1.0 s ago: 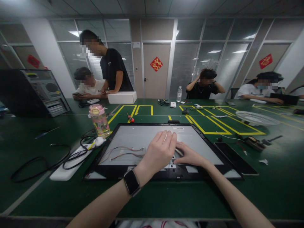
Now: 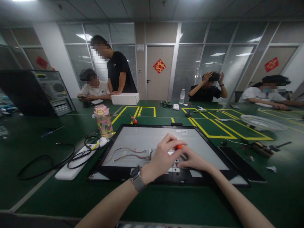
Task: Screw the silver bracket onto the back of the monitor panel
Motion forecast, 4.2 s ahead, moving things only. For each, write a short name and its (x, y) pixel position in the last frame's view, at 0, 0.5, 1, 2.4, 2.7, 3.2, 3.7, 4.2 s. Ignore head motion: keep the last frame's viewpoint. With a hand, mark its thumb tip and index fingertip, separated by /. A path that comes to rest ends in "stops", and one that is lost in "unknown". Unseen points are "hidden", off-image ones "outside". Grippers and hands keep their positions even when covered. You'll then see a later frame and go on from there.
orange and black screwdriver: (178, 148) (168, 146) (170, 147) hidden (168, 147) (168, 148) (169, 146) (166, 148)
left hand: (183, 148)/(187, 145) (168, 139)/(172, 134) (168, 139)/(173, 134) (171, 145)/(173, 135) (166, 141)/(172, 133) (167, 140)/(171, 134) (167, 139)/(173, 135) (166, 138)/(169, 135)

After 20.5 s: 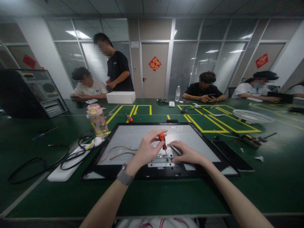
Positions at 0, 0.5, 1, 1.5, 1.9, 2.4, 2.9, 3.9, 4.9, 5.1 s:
left hand: (164, 141)/(169, 133) (163, 138)/(164, 132) (163, 140)/(165, 132) (162, 140)/(160, 128) (163, 139)/(164, 130) (163, 140)/(167, 131) (163, 140)/(165, 132) (161, 137)/(164, 134) (161, 137)/(165, 131) (160, 136)/(164, 129)

